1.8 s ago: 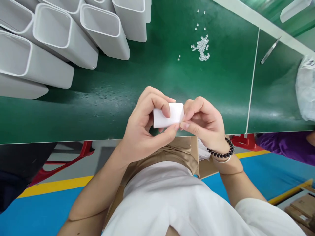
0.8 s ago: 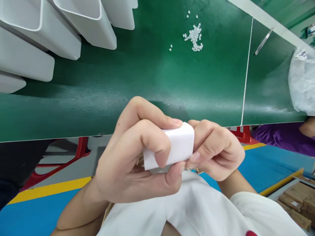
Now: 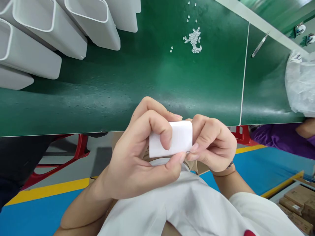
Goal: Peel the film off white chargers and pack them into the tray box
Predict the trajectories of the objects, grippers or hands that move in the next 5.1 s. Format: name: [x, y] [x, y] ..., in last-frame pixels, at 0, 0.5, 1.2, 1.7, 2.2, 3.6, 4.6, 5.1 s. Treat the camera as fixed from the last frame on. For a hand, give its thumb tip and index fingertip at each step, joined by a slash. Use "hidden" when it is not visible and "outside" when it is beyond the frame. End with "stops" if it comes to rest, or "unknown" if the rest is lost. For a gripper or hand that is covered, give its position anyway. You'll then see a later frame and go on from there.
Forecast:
white charger shell: [171, 139] [172, 142] [168, 137] [160, 128] [152, 128] [149, 91] [145, 86] [143, 86]
left hand: [184, 154]/[166, 150] [188, 160]/[168, 154] [177, 151]/[157, 150] [168, 136]/[151, 141] [170, 134]/[145, 147] [161, 99]/[148, 92] [157, 97]/[141, 92] [159, 98]/[140, 91]
right hand: [184, 165]/[196, 160] [185, 168]/[199, 162] [179, 157]/[192, 154] [182, 136]/[179, 131] [179, 138]/[163, 131] [181, 93]/[177, 92] [170, 66]/[171, 69] [171, 62]/[172, 65]

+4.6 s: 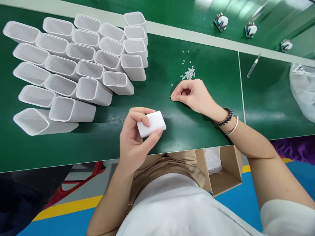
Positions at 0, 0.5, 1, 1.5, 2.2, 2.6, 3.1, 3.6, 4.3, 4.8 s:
white charger shell: [152, 124] [150, 124] [151, 124] [151, 124] [150, 125] [150, 125] [148, 122] [145, 123] stops
left hand: [161, 130]/[149, 129] [163, 131]/[148, 129] [163, 131]/[149, 130] [163, 130]/[149, 130] [163, 130]/[149, 129] [163, 130]/[149, 130] [162, 128]/[148, 125] [161, 127]/[148, 118] [164, 129]/[149, 120] [163, 128]/[152, 120]
right hand: [171, 98]/[173, 101] [172, 97]/[173, 98] [171, 96]/[173, 98] [169, 92]/[173, 95] [171, 82]/[173, 85] [170, 81]/[174, 86] [172, 82]/[173, 86] [165, 119]/[160, 124] [162, 119]/[159, 125] [154, 123]/[159, 118]

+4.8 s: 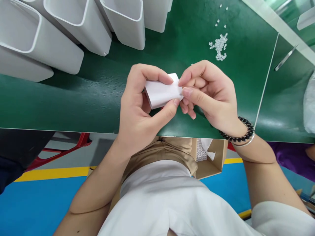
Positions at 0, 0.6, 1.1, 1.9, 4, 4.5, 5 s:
white charger shell: [163, 91] [161, 92] [162, 94] [165, 97] [167, 99] [176, 118] [182, 132]
left hand: [187, 102]/[173, 87] [184, 105]/[174, 89] [183, 102]/[178, 91] [188, 107]/[180, 95] [185, 113]/[166, 76] unknown
right hand: [181, 91]/[182, 88] [178, 99]/[180, 93] [176, 100]/[178, 95] [179, 103]/[182, 96] [179, 108]/[189, 101] unknown

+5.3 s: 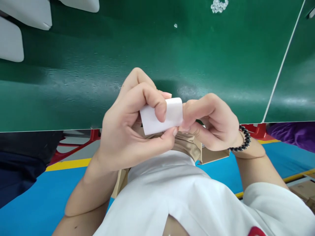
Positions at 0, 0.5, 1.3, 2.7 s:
white charger shell: [162, 115] [165, 115] [165, 116] [178, 152]
left hand: [175, 126]/[163, 122] [183, 124]/[164, 120] [176, 126]/[161, 124] [185, 152]/[186, 141]
right hand: [185, 122]/[184, 133] [187, 123]/[187, 119] [183, 126]/[187, 126] [175, 165]/[184, 135]

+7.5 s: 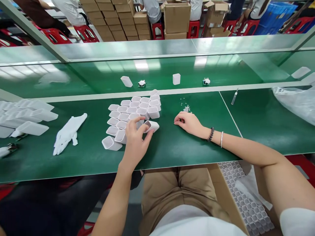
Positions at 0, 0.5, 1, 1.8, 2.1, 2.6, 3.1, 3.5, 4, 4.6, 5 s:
white charger shell: [152, 127] [163, 146] [164, 146] [164, 146] [163, 146] [163, 145] [168, 146] stops
left hand: [152, 129]/[150, 132] [164, 147]/[165, 141] [164, 149]/[165, 143] [164, 149]/[164, 144] [163, 150]/[163, 144] [163, 147]/[161, 139] [170, 147]/[166, 144] [174, 151]/[166, 144] stops
right hand: [176, 122]/[176, 124] [179, 127]/[179, 128] [179, 122]/[178, 125] [182, 128]/[181, 133] [179, 127]/[180, 129] [180, 127]/[179, 130] [177, 137]/[177, 141] [177, 142]/[173, 146] [176, 144]/[173, 147] [175, 144]/[172, 142] [173, 150]/[175, 146]

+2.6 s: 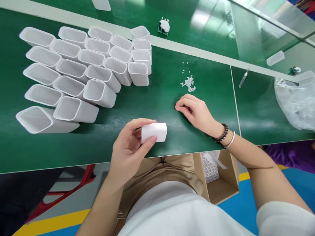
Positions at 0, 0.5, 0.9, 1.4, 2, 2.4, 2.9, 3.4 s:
white charger shell: [154, 132] [160, 135] [161, 137] [160, 137] [160, 137] [159, 137] [157, 137] [157, 141]
left hand: [156, 137]/[153, 125] [168, 139]/[159, 131] [170, 142]/[160, 132] [169, 143]/[158, 133] [168, 142]/[158, 132] [166, 143]/[159, 133] [166, 145]/[160, 131] [166, 149]/[161, 135]
right hand: [179, 107]/[176, 112] [182, 127]/[181, 132] [179, 133]/[173, 139] [177, 135]/[173, 139] [177, 137]/[171, 132] [171, 142]/[174, 137] [169, 144]/[173, 143] [168, 147]/[174, 147]

